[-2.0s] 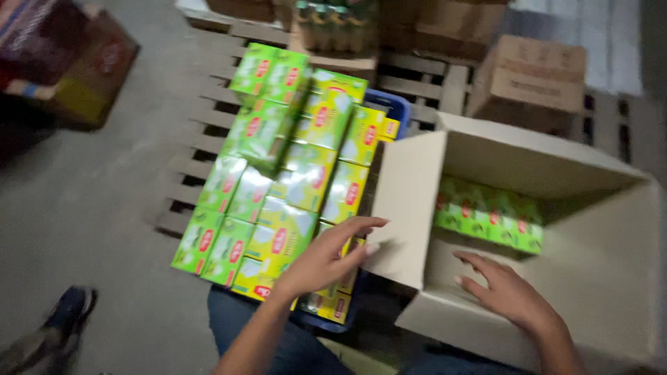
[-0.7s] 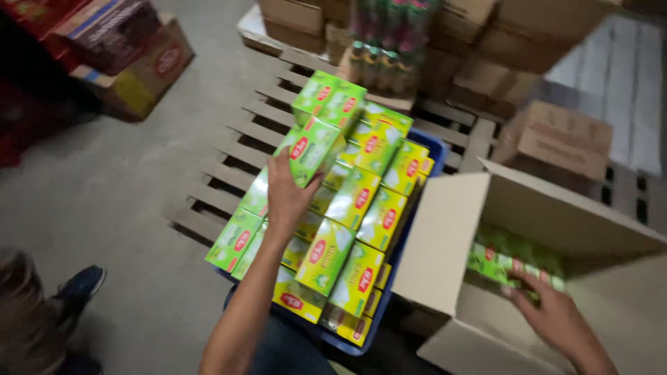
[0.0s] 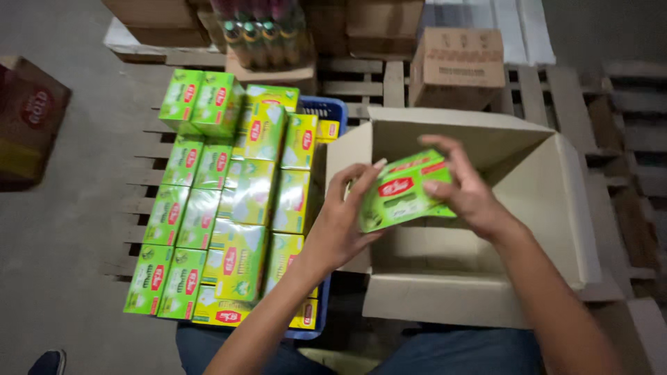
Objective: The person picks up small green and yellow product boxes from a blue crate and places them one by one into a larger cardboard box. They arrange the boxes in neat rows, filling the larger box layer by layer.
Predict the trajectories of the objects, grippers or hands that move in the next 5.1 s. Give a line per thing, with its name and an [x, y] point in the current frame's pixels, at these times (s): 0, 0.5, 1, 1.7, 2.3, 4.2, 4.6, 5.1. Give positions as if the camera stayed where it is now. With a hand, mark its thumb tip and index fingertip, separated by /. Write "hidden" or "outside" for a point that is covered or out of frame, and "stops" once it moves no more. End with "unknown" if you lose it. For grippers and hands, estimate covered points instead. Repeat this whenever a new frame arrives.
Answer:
green tea box: [406, 191] [402, 213] [377, 232] [371, 232] [369, 235] hidden hidden hidden
green tea box: [181, 98] [181, 98] [181, 98] [181, 98] [181, 98] [171, 92] [168, 89] [142, 56]
left hand: [383, 237]/[381, 171] [374, 196]/[353, 154] [375, 193]/[352, 157] [376, 195]/[352, 159] [374, 193]/[355, 161] [184, 97]/[153, 94] [186, 97]/[162, 100] [165, 86]/[128, 67]
right hand: [426, 193]/[427, 150] [409, 204]/[410, 185] [372, 230]/[373, 212] [359, 234]/[372, 227] [369, 234]/[374, 243] unknown

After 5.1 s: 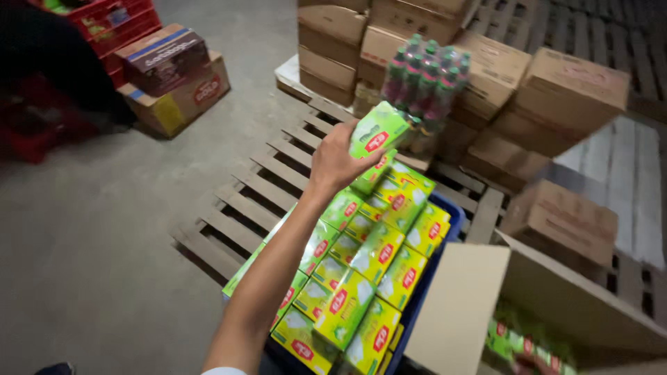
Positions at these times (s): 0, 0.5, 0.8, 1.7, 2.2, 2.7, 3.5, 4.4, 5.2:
green tea box: [377, 132] [542, 322] outside outside [488, 368] [475, 365] [472, 370] stops
left hand: [384, 160]/[360, 133] [513, 353]/[537, 292] outside [487, 322]/[511, 288] [504, 318]/[500, 284] [504, 319]/[502, 285] [502, 322]/[499, 288] [501, 323]/[495, 287] [368, 198]/[363, 187]

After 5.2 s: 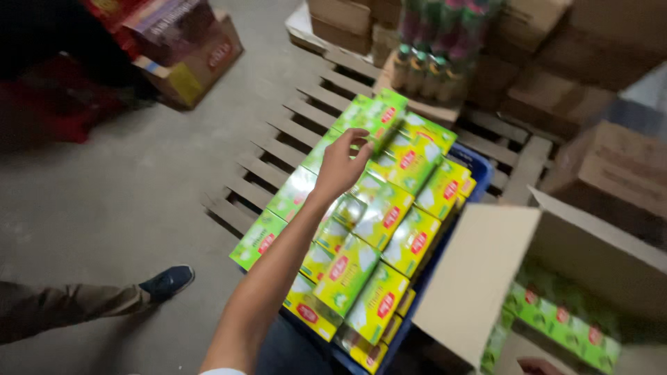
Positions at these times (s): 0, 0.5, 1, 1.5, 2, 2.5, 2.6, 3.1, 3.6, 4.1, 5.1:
green tea box: [381, 117] [377, 116] [364, 113] [525, 238] [592, 358] [572, 363] [568, 361] [568, 353] [571, 347] [575, 344] [552, 346]
left hand: [374, 152]/[369, 140] [388, 138]/[354, 117] [375, 136]/[346, 122] [470, 271]/[498, 204] [528, 355]/[582, 297] [516, 291]/[539, 249] [514, 287]/[533, 245] [514, 287]/[523, 243] stops

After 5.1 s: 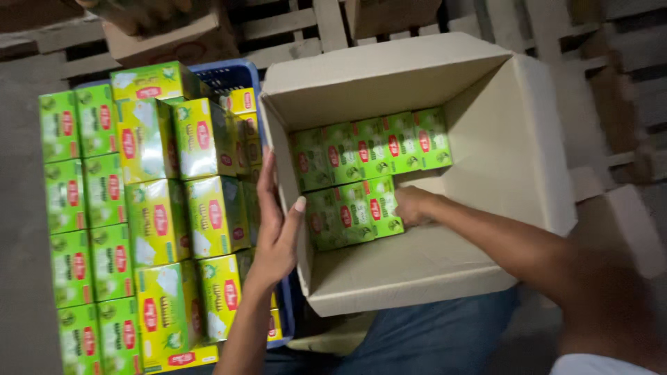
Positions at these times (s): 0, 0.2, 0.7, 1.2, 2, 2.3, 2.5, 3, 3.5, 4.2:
large open cardboard box: [412, 172] [412, 172] [412, 172] [412, 172] [412, 172] [412, 172] [414, 174] [398, 167] [404, 176] [379, 167]
left hand: [301, 204]/[272, 158] [301, 204]/[268, 159] [302, 205]/[268, 160] [302, 206]/[268, 160] [266, 212]/[269, 178] [296, 243]/[297, 223] [280, 279]/[270, 237] [280, 266]/[267, 230] [253, 220]/[251, 187] [318, 228]/[266, 174]
right hand: [396, 220]/[400, 223] [402, 214]/[401, 216] [403, 212]/[400, 216] [416, 198]/[411, 195] [444, 179]/[431, 173] [467, 170]/[453, 155] [513, 148]/[513, 118] [508, 188]/[505, 189] [513, 247]/[515, 224] [389, 295]/[454, 267]

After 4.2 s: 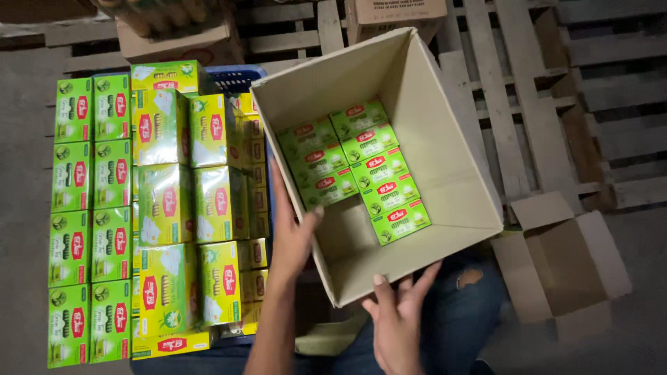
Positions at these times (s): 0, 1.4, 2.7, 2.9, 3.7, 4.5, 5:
large open cardboard box: [375, 172] [375, 168] [394, 181] [389, 173] [388, 178] [353, 177] [357, 161]
left hand: [320, 216]/[276, 163] [287, 183]/[290, 122] [282, 191]/[293, 159] [279, 180]/[287, 151] [292, 244]/[287, 215] [264, 290]/[256, 238] [282, 288]/[284, 263]
right hand: [381, 284]/[440, 262] [439, 260]/[456, 233] [433, 271]/[433, 263] [426, 271]/[426, 259] [465, 245]/[456, 222] [432, 225]/[419, 204] [430, 228]/[447, 194]

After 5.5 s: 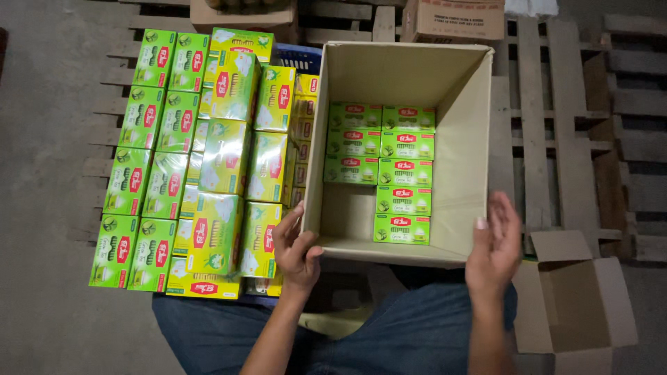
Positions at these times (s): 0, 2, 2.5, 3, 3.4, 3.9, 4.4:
green tea box: [114, 251] [219, 197] [379, 189] [152, 196] [258, 218] [346, 233] [404, 197]
large open cardboard box: [401, 156] [372, 179] stops
left hand: [324, 261]/[318, 247] [223, 221]/[189, 199] [385, 216]/[363, 184] [124, 255]/[105, 234] [226, 290]/[193, 241] [334, 284]/[306, 230] [353, 282]/[334, 266]
right hand: [481, 229]/[504, 205] [447, 291]/[458, 282] unknown

